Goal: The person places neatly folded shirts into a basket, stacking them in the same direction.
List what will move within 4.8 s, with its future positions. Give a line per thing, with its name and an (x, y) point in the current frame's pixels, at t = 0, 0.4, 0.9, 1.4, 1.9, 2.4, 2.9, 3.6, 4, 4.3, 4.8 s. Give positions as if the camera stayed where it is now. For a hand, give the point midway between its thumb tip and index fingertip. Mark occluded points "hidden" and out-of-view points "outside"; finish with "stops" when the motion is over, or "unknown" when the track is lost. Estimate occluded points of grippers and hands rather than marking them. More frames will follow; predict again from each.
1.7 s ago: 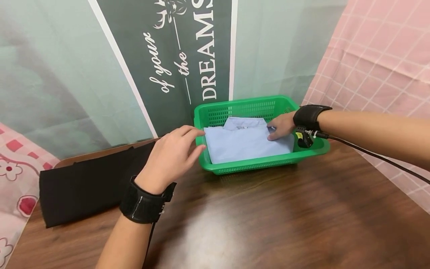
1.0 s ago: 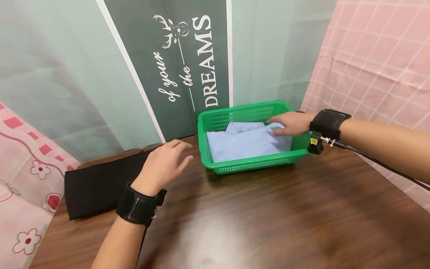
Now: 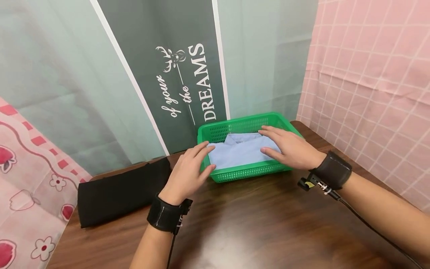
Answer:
black folded shirt: (122, 193) (122, 193) (122, 193) (122, 193) (122, 193) (129, 182) stops
left hand: (218, 157) (218, 157) (209, 156) (164, 151) (143, 164) (127, 177) (131, 182) (135, 180) unknown
right hand: (265, 141) (256, 143) (251, 147) (244, 152) (242, 155) (242, 156) (242, 156) (242, 158) stops

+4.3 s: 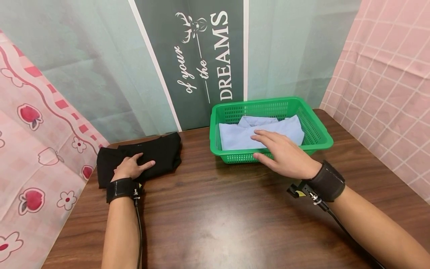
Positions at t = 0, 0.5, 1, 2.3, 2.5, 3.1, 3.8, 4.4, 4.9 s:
black folded shirt: (140, 158) (141, 158) (141, 159) (148, 171) (149, 172) (161, 181) (179, 193) (193, 200) (202, 202)
left hand: (148, 158) (149, 158) (150, 160) (159, 173) (161, 175) (172, 184) (190, 198) (208, 204) (217, 205)
right hand: (258, 146) (257, 147) (256, 148) (254, 150) (251, 153) (241, 171) (235, 189) (234, 197) (235, 198)

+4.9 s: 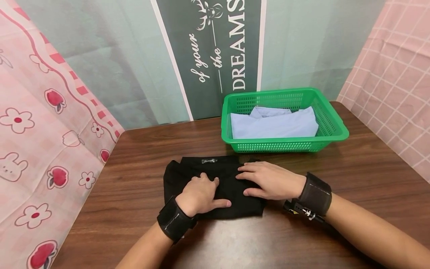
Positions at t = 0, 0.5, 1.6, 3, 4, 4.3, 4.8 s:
black folded shirt: (214, 187) (214, 187) (214, 186) (237, 189) (250, 191) (256, 191) (265, 191)
left hand: (228, 193) (208, 188) (199, 192) (221, 197) (236, 197) (240, 198) (250, 198)
right hand: (245, 187) (244, 193) (241, 195) (267, 200) (284, 202) (290, 202) (300, 204)

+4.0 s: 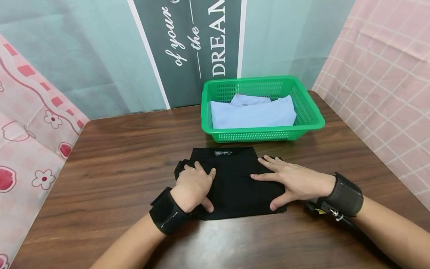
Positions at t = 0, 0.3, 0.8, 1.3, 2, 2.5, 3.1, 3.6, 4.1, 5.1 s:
black folded shirt: (232, 183) (238, 183) (247, 183) (252, 183) (254, 184) (254, 184) (252, 183) (250, 183) (250, 184) (250, 176)
left hand: (217, 190) (222, 190) (232, 190) (238, 191) (232, 182) (227, 174) (220, 165) (218, 162) (218, 167) (215, 156)
right hand: (265, 193) (271, 193) (281, 194) (286, 194) (286, 186) (288, 179) (283, 167) (285, 171) (285, 175) (289, 164)

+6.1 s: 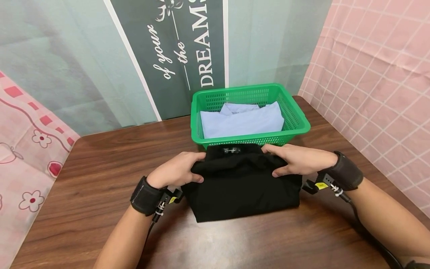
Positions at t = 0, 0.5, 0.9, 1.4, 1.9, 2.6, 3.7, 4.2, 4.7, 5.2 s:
black folded shirt: (241, 182) (240, 179) (240, 179) (240, 164) (242, 160) (233, 175) (233, 176) (231, 148) (233, 122) (236, 134)
green plastic basket: (248, 117) (248, 117) (248, 117) (248, 117) (248, 119) (238, 133) (234, 140) stops
light blue folded shirt: (242, 121) (242, 121) (242, 121) (242, 121) (242, 121) (232, 132) (229, 132) (229, 132) (229, 132) hidden
left hand: (210, 170) (206, 174) (206, 175) (205, 168) (210, 158) (194, 179) (190, 184) (184, 161) (190, 131) (204, 141)
right hand: (272, 167) (273, 165) (273, 163) (274, 154) (280, 153) (274, 168) (290, 174) (292, 137) (288, 111) (283, 124)

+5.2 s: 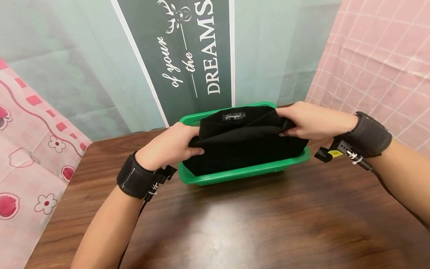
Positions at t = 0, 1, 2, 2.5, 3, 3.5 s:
black folded shirt: (242, 141) (237, 145) (236, 148) stops
left hand: (211, 148) (203, 133) (197, 155) (204, 152) (205, 154) (196, 150)
right hand: (289, 131) (269, 126) (271, 139) (263, 136) (260, 143) (269, 129)

